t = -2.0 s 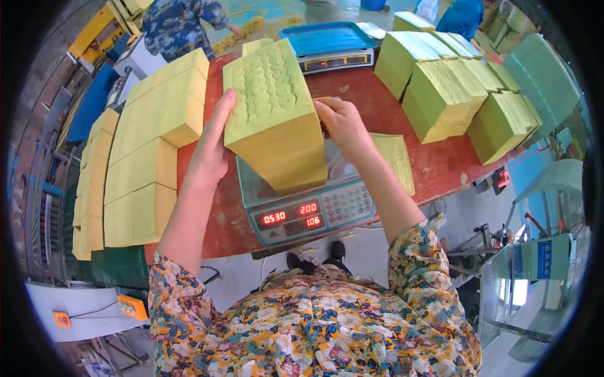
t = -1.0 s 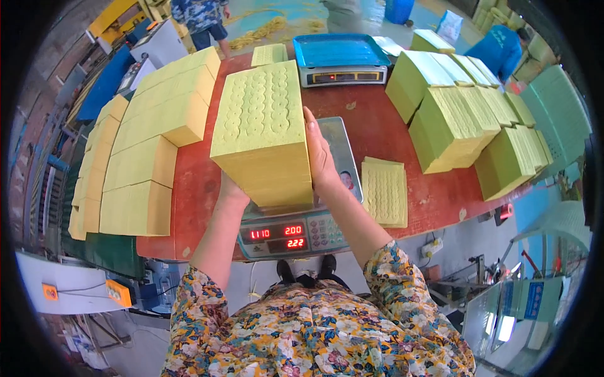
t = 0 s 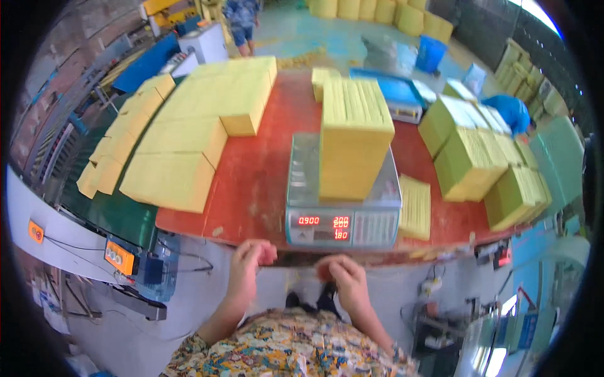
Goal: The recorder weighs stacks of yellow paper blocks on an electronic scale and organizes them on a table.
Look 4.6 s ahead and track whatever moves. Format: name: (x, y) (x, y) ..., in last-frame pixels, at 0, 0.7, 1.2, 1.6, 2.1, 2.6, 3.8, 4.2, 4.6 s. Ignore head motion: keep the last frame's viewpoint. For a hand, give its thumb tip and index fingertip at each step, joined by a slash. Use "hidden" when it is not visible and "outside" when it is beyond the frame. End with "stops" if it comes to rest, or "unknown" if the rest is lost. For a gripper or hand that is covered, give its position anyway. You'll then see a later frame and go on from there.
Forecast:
tall yellow paper stack: (353, 139) (353, 139) (353, 139) (353, 139) (340, 140) (363, 149) (359, 176) (397, 191) (481, 223)
left hand: (257, 245)/(268, 246) (245, 258)/(256, 258) (259, 248)/(269, 249) (279, 194)/(291, 193) (307, 161)/(314, 155) (329, 177)/(336, 170) (358, 143)/(375, 128) (410, 170)/(419, 153) (492, 219)/(504, 204)
right hand: (332, 264)/(321, 265) (302, 287)/(292, 288) (309, 280)/(299, 280) (365, 236)/(356, 236) (374, 147)/(368, 140) (382, 167)/(373, 161) (365, 222)/(354, 220) (400, 237)/(390, 230) (475, 259)/(465, 249)

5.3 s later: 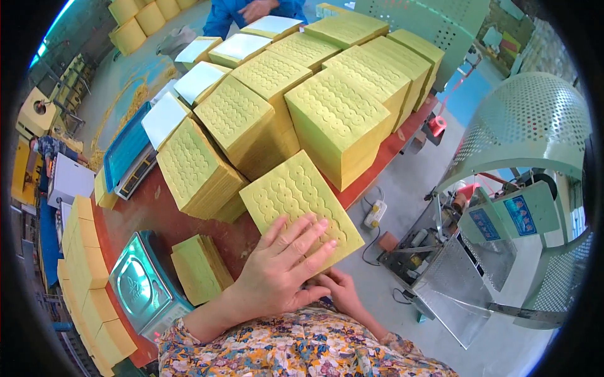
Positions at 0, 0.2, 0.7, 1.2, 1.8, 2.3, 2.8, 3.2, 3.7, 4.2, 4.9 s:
tall yellow paper stack: (300, 212) (293, 191) (297, 157) (293, 187) stops
yellow paper block: (94, 270) (94, 270) (94, 270) (94, 270) (94, 270) (97, 268) (102, 265) (103, 262) (105, 267) (110, 313) (140, 339)
left hand: (322, 280)/(332, 244) (317, 245)/(325, 210) (330, 212)/(335, 171) (218, 280)/(182, 250) (109, 331)/(102, 327) (111, 337)/(106, 332) (107, 328)/(103, 324) (111, 335)/(106, 329) (117, 338)/(112, 331) (109, 334)/(97, 328) (132, 333)/(122, 326)
right hand: (323, 271)/(317, 275) (316, 248)/(310, 250) (328, 224)/(325, 226) (232, 273)/(231, 270) (117, 331)/(116, 329) (90, 267)/(83, 260) (93, 263)/(91, 259) (92, 260)/(88, 252) (92, 263)/(90, 255) (111, 299)/(106, 290) (167, 350)/(165, 345)

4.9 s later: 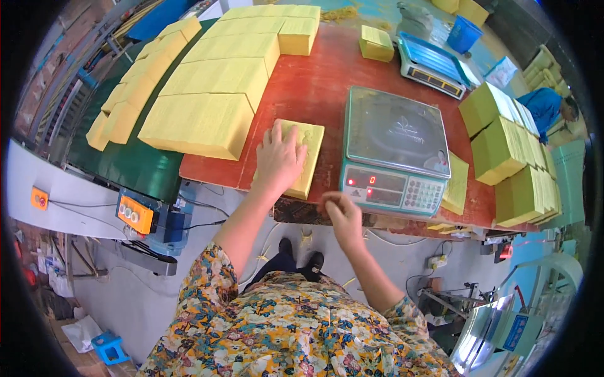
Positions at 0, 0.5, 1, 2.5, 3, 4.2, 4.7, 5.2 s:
yellow paper block: (294, 160) (297, 194) (364, 126) (413, 118) stops
yellow paper block: (297, 36) (297, 36) (297, 36) (297, 36) (300, 40) (314, 64) (303, 124) (283, 172)
left hand: (302, 145)/(291, 126) (296, 189)/(293, 163) (344, 131)/(352, 123) (290, 86)/(298, 73) (283, 39)/(282, 33) (297, 68)/(297, 68) (278, 142)/(281, 131) (240, 196)/(253, 190)
right hand: (325, 203)/(323, 195) (318, 217)/(306, 210) (395, 165)/(397, 138) (302, 40)/(307, 41) (300, 26)/(299, 24) (305, 50)/(316, 48) (292, 107)/(300, 97) (294, 150)/(307, 148)

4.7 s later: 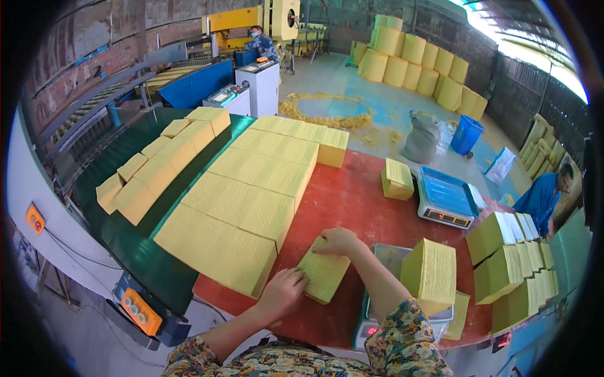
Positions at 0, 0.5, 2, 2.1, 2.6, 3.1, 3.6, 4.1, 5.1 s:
yellow paper block: (323, 270) (300, 315) (308, 294) (302, 296) (311, 292) (308, 291) (309, 303) (385, 281) (433, 249)
left hand: (300, 291)/(305, 281) (257, 332)/(267, 323) (280, 306)/(279, 275) (283, 302)/(277, 269) (295, 301)/(282, 275) (290, 307)/(288, 281) (269, 292)/(282, 271) (341, 291)/(340, 267) (442, 235)/(428, 233)
right hand: (315, 252)/(323, 239) (315, 299)/(325, 295) (339, 304)/(329, 287) (328, 309)/(327, 285) (326, 317)/(332, 288) (328, 315)/(329, 290) (334, 321)/(317, 295) (414, 299)/(396, 279) (453, 261)/(445, 255)

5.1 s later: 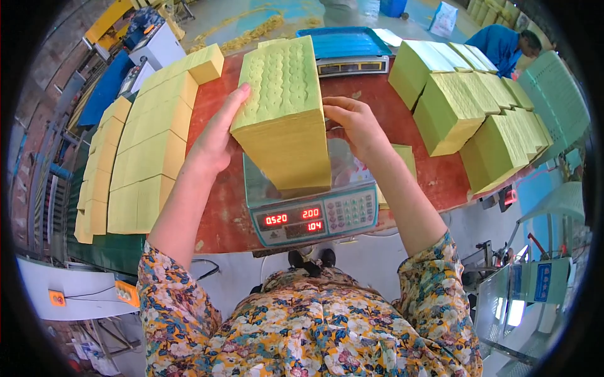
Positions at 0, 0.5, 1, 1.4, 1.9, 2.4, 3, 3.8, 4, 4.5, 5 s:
yellow paper block: (297, 172) (297, 172) (304, 161) (305, 161) (303, 168) (303, 168) (303, 168) (317, 194) (322, 213) (337, 197) (362, 219)
yellow paper block: (281, 104) (286, 106) (293, 98) (290, 98) (299, 97) (299, 97) (299, 97) (303, 128) (318, 142) (317, 130) (348, 159)
left hand: (244, 85)/(259, 91) (236, 87)/(255, 95) (261, 127)/(271, 120) (252, 157)/(265, 143) (240, 270)/(266, 261) (243, 295)/(265, 290) (240, 236)/(263, 231) (275, 161)/(277, 151) (282, 174)/(286, 162) (291, 80)/(293, 51) (327, 115)/(328, 90)
right hand: (324, 108)/(317, 104) (328, 114)/(321, 108) (330, 100)/(316, 96) (343, 150)/(332, 139) (316, 279)/(307, 276) (297, 302)/(288, 298) (323, 264)/(312, 260) (352, 163)/(342, 150) (364, 184)/(357, 168) (358, 207)/(347, 200) (389, 218)/(371, 200)

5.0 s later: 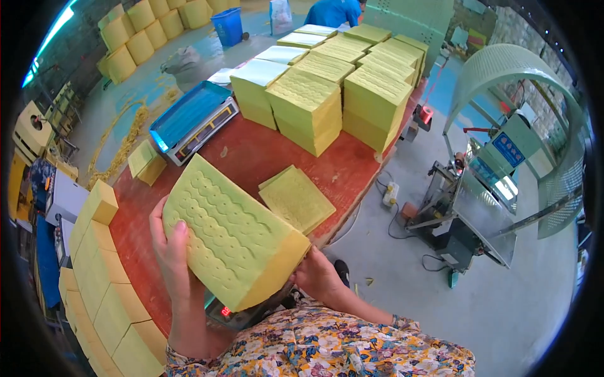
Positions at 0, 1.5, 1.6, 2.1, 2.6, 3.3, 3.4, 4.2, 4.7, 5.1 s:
yellow paper block: (281, 270) (376, 163) (375, 155) (348, 154) (348, 154) (348, 154) (348, 154) (348, 154) hidden hidden
yellow paper block: (231, 234) (342, 137) (340, 132) (352, 115) (361, 123) (361, 123) (361, 123) (361, 123) hidden hidden
left hand: (180, 223)/(173, 194) (388, 158)/(380, 124) (382, 152)/(375, 119) (390, 150)/(380, 117) (298, 249)/(275, 236) (151, 346)/(132, 342) (150, 340)/(132, 336) (104, 258)/(91, 250) (108, 232)/(97, 225) (105, 230)/(96, 226)
right hand: (311, 244)/(288, 239) (372, 186)/(365, 198) (370, 180)/(362, 191) (369, 192)/(366, 203) (313, 250)/(309, 262) (195, 367)/(198, 372) (186, 368)/(189, 373) (96, 237)/(98, 235) (94, 191)/(94, 184) (100, 199)/(104, 189)

